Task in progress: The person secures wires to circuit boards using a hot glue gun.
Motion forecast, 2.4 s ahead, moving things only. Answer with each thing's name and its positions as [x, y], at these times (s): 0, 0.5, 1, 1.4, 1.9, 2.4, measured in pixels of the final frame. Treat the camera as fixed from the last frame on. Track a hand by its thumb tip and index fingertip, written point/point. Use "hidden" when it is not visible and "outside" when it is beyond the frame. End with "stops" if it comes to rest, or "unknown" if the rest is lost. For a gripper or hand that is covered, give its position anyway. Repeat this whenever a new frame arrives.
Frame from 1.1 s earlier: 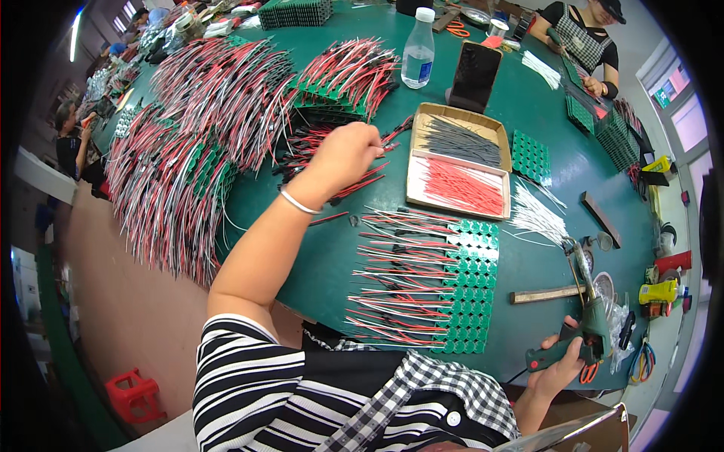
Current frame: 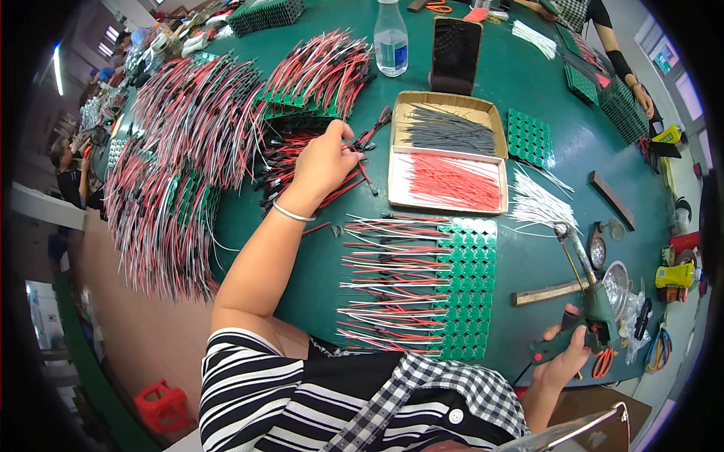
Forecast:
green glue gun with metal nozzle: [596, 307] [596, 294] [593, 281] [550, 291] [527, 304] [520, 301]
red and black wire with connector: [352, 145] [347, 144] [385, 187] [389, 191] stops
left hand: [360, 158]/[345, 139] [345, 152]/[344, 142] [430, 227]/[441, 222] [440, 231]/[445, 225] [436, 235]/[445, 229] [435, 235]/[446, 228]
right hand: [582, 325]/[586, 308] [582, 311]/[586, 292] [587, 299]/[590, 278] [535, 312]/[536, 285] [504, 324]/[513, 301] [501, 320]/[513, 297]

